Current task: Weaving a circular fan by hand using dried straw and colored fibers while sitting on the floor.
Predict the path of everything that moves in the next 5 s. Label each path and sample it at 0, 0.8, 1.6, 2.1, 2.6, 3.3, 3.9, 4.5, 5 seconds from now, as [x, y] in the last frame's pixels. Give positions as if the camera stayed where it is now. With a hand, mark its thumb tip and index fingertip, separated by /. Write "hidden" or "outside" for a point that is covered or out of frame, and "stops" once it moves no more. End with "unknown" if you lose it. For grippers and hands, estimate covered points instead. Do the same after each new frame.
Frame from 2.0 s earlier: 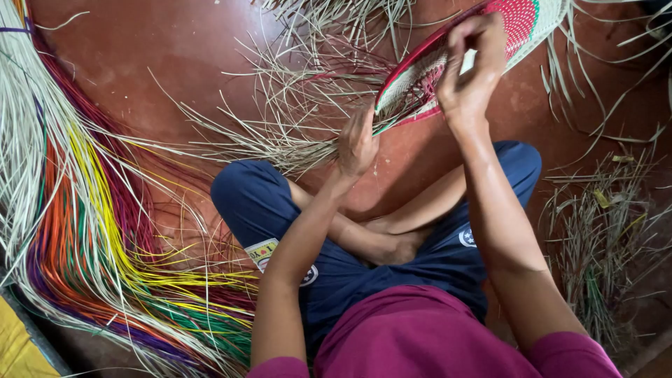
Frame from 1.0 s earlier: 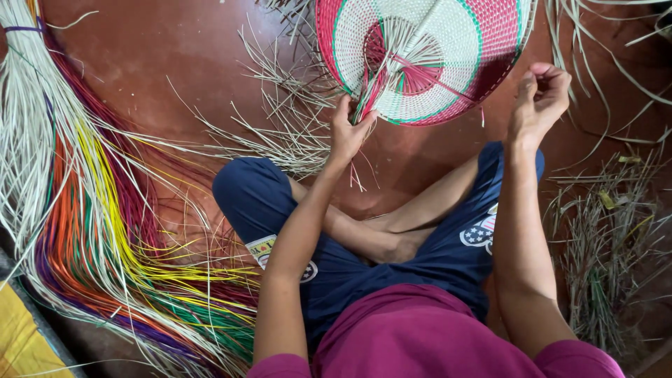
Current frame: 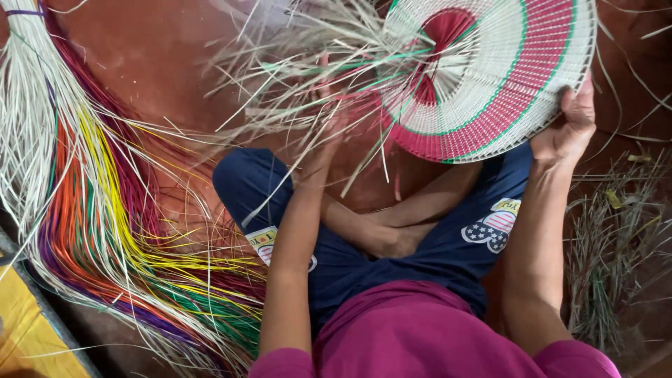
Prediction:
pink, white and green woven straw fan: [483, 65] [475, 76] [452, 47] [447, 47] [427, 35] [419, 42] [426, 41] [435, 43] [481, 61]
left hand: [344, 103]/[333, 74] [350, 95]/[352, 79] [370, 105]/[360, 87] [367, 106]/[358, 87] [369, 103]/[357, 90] [381, 110]/[373, 104] [381, 113]/[375, 109] [380, 118]/[369, 109] [389, 136]/[384, 129]
right hand: [564, 92]/[581, 60] [550, 99]/[563, 71] [541, 60]/[536, 50] [532, 65]/[527, 54] [466, 77]/[470, 74] [397, 105]/[400, 107] [390, 106]/[383, 105] [489, 81]/[489, 68] [424, 85]/[436, 53]

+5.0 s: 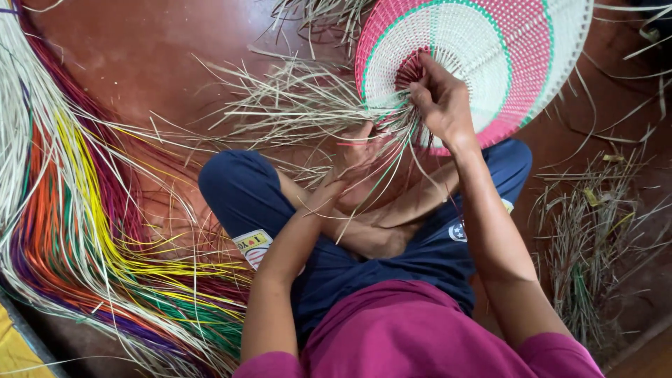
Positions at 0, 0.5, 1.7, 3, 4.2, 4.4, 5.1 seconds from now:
pink, white and green woven straw fan: [467, 63] [449, 51] [469, 30] [457, 32] [437, 34] [438, 21] [427, 10]
left hand: [379, 137]/[374, 130] [375, 129]/[368, 126] [343, 98]/[349, 76] [389, 124]/[380, 105] [386, 115]/[372, 97] [401, 95]/[389, 79] [392, 109]/[391, 97]
right hand: [413, 85]/[425, 54] [433, 73]/[425, 52] [412, 76]/[422, 62] [412, 98]/[418, 73] [416, 121]/[420, 108] [418, 112]/[432, 89] [437, 98]/[442, 99]

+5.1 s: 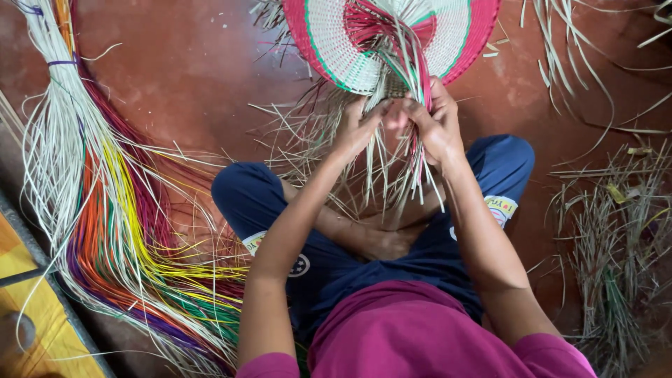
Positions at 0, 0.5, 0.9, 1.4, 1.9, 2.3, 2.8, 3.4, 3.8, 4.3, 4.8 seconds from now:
pink, white and green woven straw fan: [391, 23] [393, 33] [277, 17] [393, 102] [396, 98] [391, 101] [392, 97] [391, 100] [392, 105] [392, 101] [383, 95]
left hand: [376, 115]/[376, 104] [340, 103]/[338, 86] [188, 23]/[217, 24] [354, 145]/[347, 145] [360, 150]/[352, 145] [364, 154]/[352, 157] [368, 150]/[356, 154] [367, 157]/[359, 162] [369, 157]/[362, 165] [369, 153]/[358, 165] [363, 152]/[356, 158]
right hand: [402, 100]/[406, 101] [431, 105]/[450, 115] [394, 96]/[407, 97] [438, 83]/[441, 60] [364, 148]/[361, 125] [413, 89]/[412, 71] [445, 112]/[446, 109] [404, 126]/[395, 101] [436, 88]/[432, 87] [444, 125]/[434, 75] [377, 124]/[375, 103]

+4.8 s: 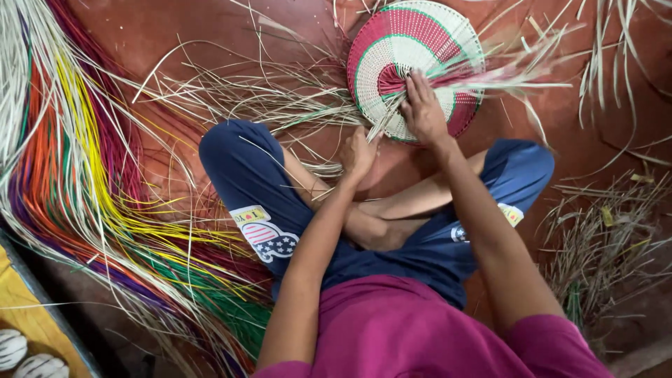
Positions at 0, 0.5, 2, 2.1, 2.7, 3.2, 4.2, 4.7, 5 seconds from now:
pink, white and green woven straw fan: [416, 71] [419, 80] [430, 87] [432, 87] [433, 83] [431, 79] [421, 79] [419, 78] [419, 71]
left hand: [378, 134]/[368, 137] [383, 152]/[376, 147] [415, 139]/[410, 128] [417, 125]/[406, 130] [436, 111]/[419, 125] [510, 140]/[483, 145] [338, 42]/[341, 45] [399, 146]/[414, 119] [405, 157]/[408, 114]
right hand: [401, 104]/[404, 80] [380, 139]/[379, 114] [416, 118]/[418, 115] [427, 115]/[426, 111] [406, 117]/[411, 107] [407, 112]/[399, 112] [416, 116]/[406, 122] [413, 113]/[407, 115] [470, 109]/[471, 99]

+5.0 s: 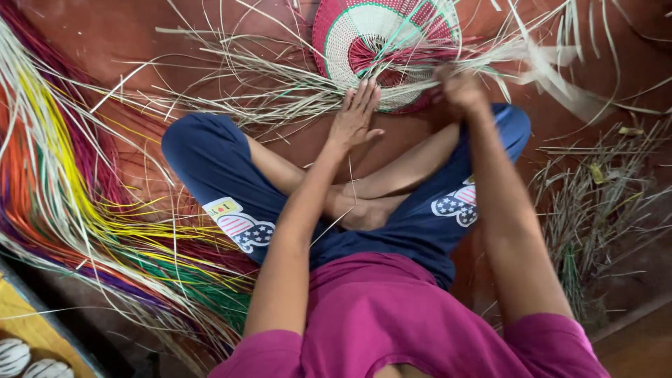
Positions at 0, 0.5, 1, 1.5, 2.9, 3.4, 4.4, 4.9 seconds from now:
left hand: [384, 134]/[380, 89] [404, 135]/[402, 96] [390, 139]/[388, 102] [387, 140]/[385, 105] [383, 142]/[388, 125] [383, 143]/[387, 126] [378, 88]/[376, 88] [381, 88]/[374, 92]
right hand: [447, 78]/[447, 67] [527, 125]/[537, 140] [394, 103]/[394, 85] [519, 95]/[520, 74] [393, 99]/[395, 97] [403, 95]/[404, 93] [398, 98]/[398, 95] [396, 99]/[396, 97]

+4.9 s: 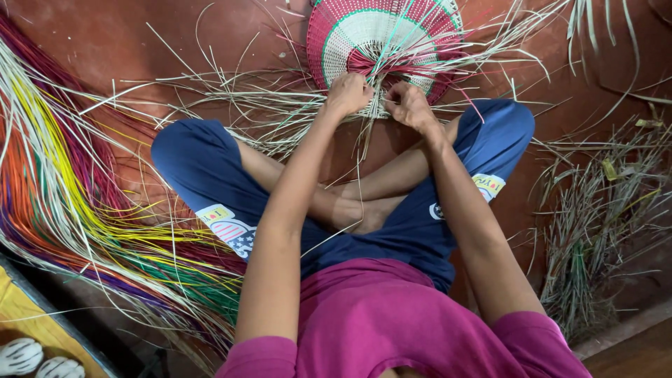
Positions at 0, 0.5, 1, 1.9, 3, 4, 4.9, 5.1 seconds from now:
left hand: [370, 91]/[364, 94] [376, 120]/[368, 111] [366, 96]/[358, 104] [344, 96]/[339, 97] [370, 91]/[360, 101] [373, 88]/[374, 91] [376, 108]/[378, 100] [377, 107]/[376, 101]
right hand: [385, 102]/[386, 99] [384, 97]/[389, 102] [408, 59]/[381, 54] [429, 95]/[413, 98] [370, 106]/[373, 89] [415, 103]/[408, 95] [382, 105]/[379, 112] [393, 117]/[396, 125]

